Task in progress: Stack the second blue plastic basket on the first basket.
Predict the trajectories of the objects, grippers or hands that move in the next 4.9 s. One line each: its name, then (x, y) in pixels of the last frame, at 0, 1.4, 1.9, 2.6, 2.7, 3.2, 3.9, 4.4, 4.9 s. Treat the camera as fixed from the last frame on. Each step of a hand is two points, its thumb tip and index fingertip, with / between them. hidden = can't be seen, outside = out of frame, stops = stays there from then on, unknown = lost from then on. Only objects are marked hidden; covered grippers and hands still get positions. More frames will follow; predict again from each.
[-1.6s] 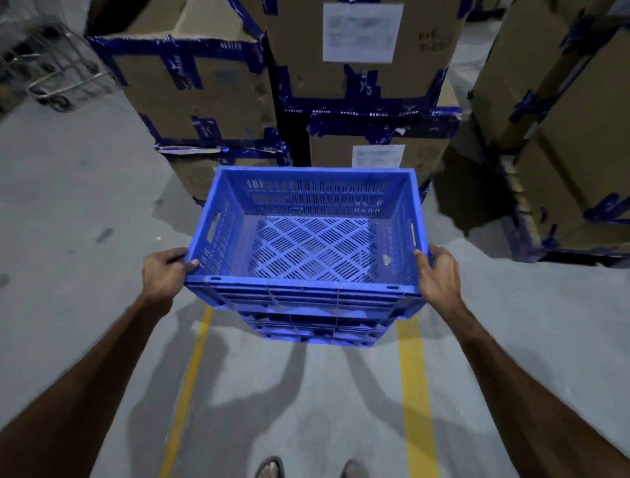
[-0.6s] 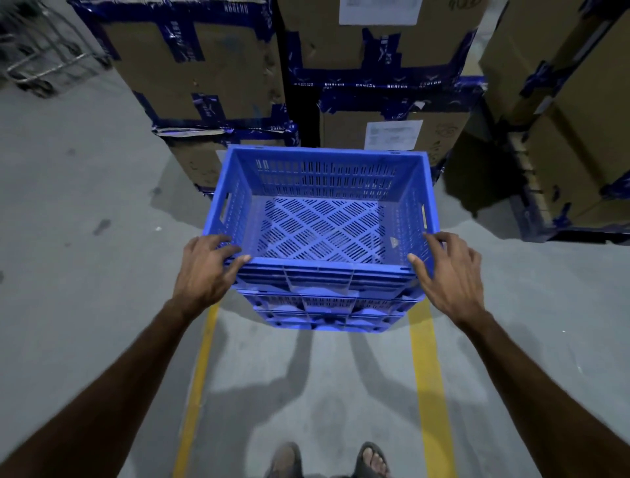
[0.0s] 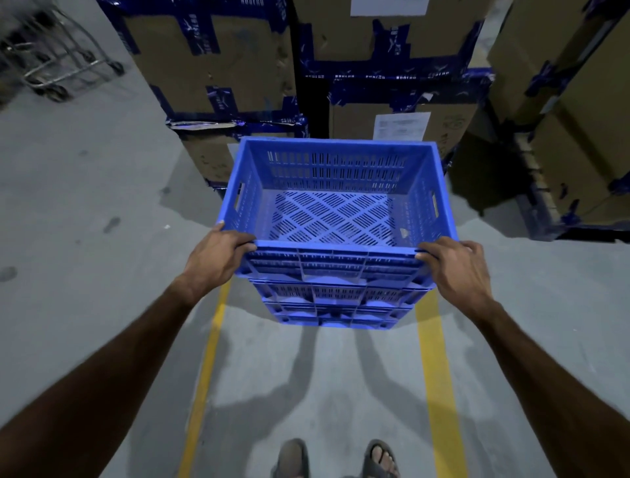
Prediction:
left hand: (252, 241)/(252, 241) (260, 244)/(262, 241) (260, 243)/(262, 242) (273, 240)/(263, 231) (272, 229)/(258, 216) (277, 208)/(247, 182) (277, 208)/(249, 179) (276, 206)/(251, 179) (276, 210)/(254, 178)
right hand: (425, 249)/(420, 253) (434, 249)/(431, 247) (433, 250)/(431, 248) (429, 244)/(436, 237) (426, 232)/(441, 216) (404, 208)/(435, 180) stops

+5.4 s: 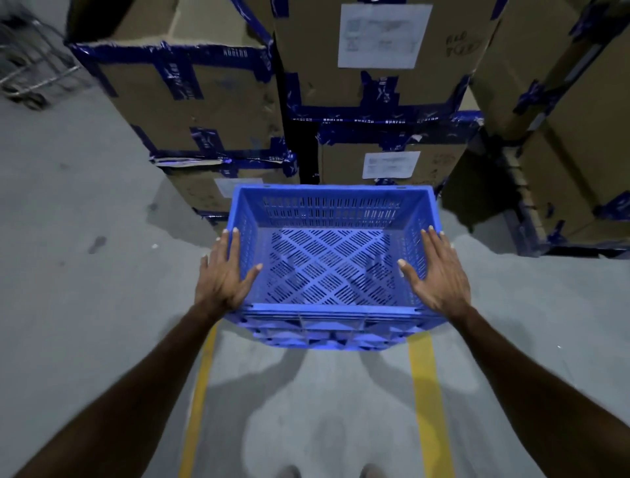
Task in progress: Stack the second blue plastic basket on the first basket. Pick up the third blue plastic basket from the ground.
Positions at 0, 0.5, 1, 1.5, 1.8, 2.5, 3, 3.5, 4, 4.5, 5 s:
left hand: (260, 264)/(236, 236) (253, 301)/(244, 275) (320, 392)/(316, 345) outside unknown
right hand: (402, 259)/(426, 232) (455, 296)/(465, 277) outside outside unknown

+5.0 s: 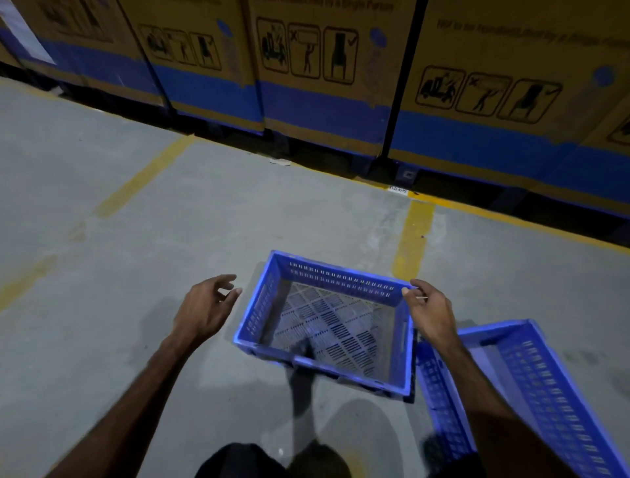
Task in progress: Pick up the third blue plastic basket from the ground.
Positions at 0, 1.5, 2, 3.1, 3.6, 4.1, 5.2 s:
blue plastic basket with dusty lattice bottom: (328, 323) (331, 329) (329, 321) outside hidden hidden hidden
left hand: (239, 287)/(235, 277) (250, 322)/(248, 320) (246, 320)/(243, 320) unknown
right hand: (407, 290)/(409, 283) (403, 333)/(408, 332) (410, 319)/(410, 314) outside outside unknown

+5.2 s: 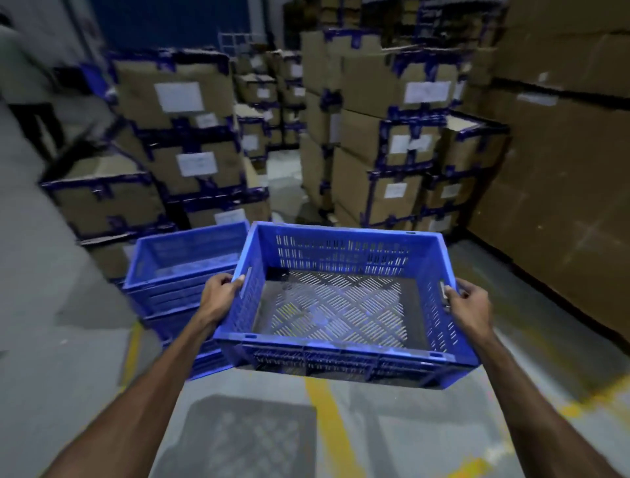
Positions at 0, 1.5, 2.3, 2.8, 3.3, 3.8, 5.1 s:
blue plastic basket with dusty lattice bottom: (345, 304) (185, 257) (184, 235) (178, 225) (178, 224) (172, 219) (173, 215)
left hand: (242, 279)/(240, 291) (83, 274)/(83, 285) (101, 239)/(99, 251) (99, 227)/(100, 237) (108, 224)/(107, 231) (140, 222)/(136, 231) (135, 235)/(124, 246)
right hand: (448, 289)/(443, 283) (255, 220)/(254, 217) (247, 209)/(247, 208) (238, 203)/(237, 201) (235, 203)/(240, 205) (225, 213)/(232, 210) (212, 221)/(224, 228)

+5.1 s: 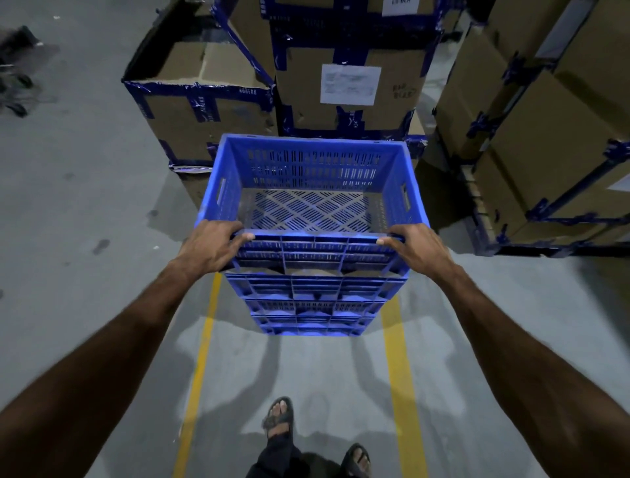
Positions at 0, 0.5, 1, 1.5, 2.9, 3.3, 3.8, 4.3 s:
blue plastic basket with dusty lattice bottom: (313, 205) (317, 208) (316, 208) (319, 208) (320, 211) (319, 214) (318, 220) (319, 220)
left hand: (253, 231)/(234, 239) (260, 232)/(239, 245) (258, 232)/(240, 243) (260, 233)/(243, 246) (254, 198)/(233, 175) (260, 191)/(232, 165) stops
right hand: (377, 235)/(387, 242) (384, 237)/(394, 244) (384, 237)/(389, 241) (385, 238)/(388, 240) (386, 203)/(408, 176) (378, 195)/(404, 169) (379, 194)/(398, 171) (377, 191)/(397, 169)

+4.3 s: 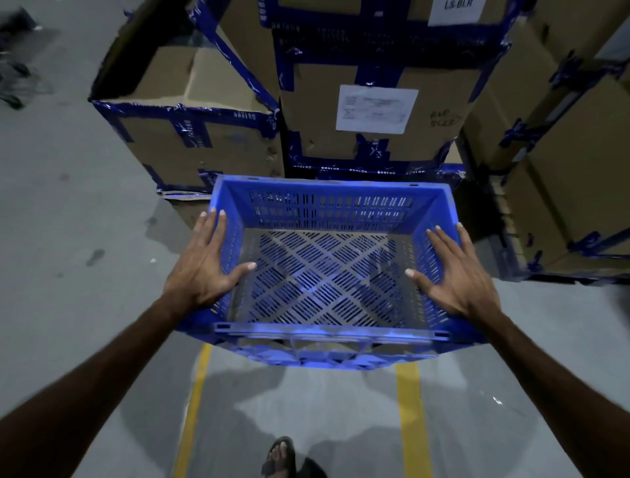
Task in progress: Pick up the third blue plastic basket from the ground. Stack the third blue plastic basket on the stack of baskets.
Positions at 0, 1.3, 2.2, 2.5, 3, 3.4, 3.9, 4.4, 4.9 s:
left hand: (255, 262)/(220, 213) (252, 279)/(238, 234) outside outside unknown
right hand: (409, 265)/(434, 228) (444, 286)/(473, 255) outside unknown

